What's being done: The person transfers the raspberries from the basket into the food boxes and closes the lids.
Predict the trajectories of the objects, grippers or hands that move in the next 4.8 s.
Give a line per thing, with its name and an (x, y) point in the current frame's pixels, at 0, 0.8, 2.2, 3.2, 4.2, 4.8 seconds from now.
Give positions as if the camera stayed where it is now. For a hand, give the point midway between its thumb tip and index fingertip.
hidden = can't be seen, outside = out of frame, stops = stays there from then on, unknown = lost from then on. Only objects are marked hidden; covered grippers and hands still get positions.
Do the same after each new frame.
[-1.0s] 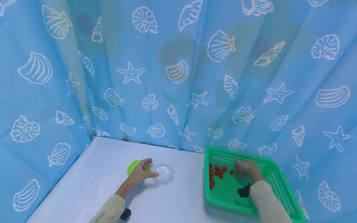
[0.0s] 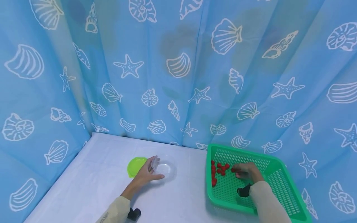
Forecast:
red raspberry: (233, 170) (233, 170) (234, 171) hidden (162, 159) (160, 164)
right hand: (236, 165) (237, 165) (233, 165) (204, 138) (164, 157) (162, 163)

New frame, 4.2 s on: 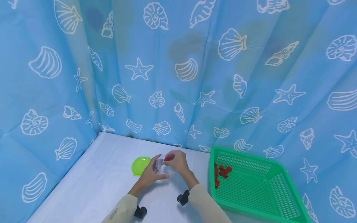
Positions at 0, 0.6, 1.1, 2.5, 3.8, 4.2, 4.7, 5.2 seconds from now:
red raspberry: (166, 159) (165, 164) (163, 168) stops
red raspberry: (229, 169) (229, 169) (229, 169) (229, 169) (230, 162) (227, 152) (207, 137) (177, 145)
right hand: (168, 158) (166, 163) (173, 149) unknown

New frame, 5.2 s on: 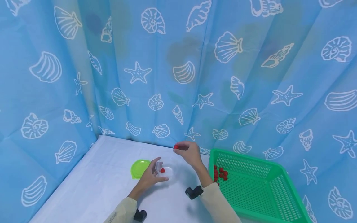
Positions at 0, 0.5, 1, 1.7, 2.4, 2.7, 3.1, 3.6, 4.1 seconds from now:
red raspberry: (176, 147) (167, 163) (167, 167) (164, 173) stops
red raspberry: (225, 173) (225, 173) (225, 173) (225, 173) (225, 173) (225, 173) (225, 173) (226, 173) (226, 163)
right hand: (178, 146) (169, 160) (167, 167) (185, 142) (224, 155) (230, 164) (228, 168) (228, 167) (227, 156)

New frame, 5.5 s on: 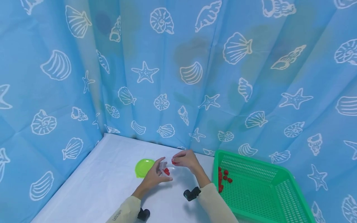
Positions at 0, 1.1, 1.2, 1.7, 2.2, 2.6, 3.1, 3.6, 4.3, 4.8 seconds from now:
red raspberry: (173, 161) (168, 168) stops
red raspberry: (226, 172) (226, 172) (226, 172) (226, 172) (226, 172) (226, 172) (228, 173) (229, 173) (230, 165) (221, 153)
right hand: (176, 156) (171, 163) (173, 160) (202, 143) (226, 156) (230, 166) (230, 171) (231, 170) (229, 159) (220, 148)

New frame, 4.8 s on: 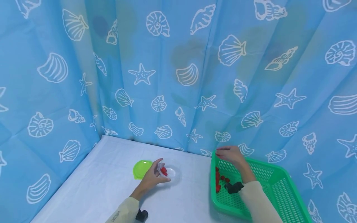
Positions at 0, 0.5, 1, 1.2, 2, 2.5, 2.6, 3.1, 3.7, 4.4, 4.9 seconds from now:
red raspberry: (218, 154) (193, 152) (174, 162) (171, 165) (169, 167) (173, 175) stops
right hand: (217, 148) (194, 147) (176, 156) (173, 160) (170, 166) (175, 155) (181, 150) (215, 144) (222, 165) (218, 170) (219, 166)

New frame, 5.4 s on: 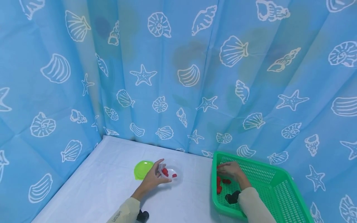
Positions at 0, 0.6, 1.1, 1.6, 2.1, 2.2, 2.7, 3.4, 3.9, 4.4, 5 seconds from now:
red raspberry: (219, 169) (222, 164) (215, 152) (189, 150) (174, 161) (171, 163) (169, 166) (170, 170) stops
right hand: (219, 166) (223, 159) (216, 148) (191, 148) (177, 158) (175, 159) (171, 164) (170, 169) (181, 152) (216, 148) (225, 166)

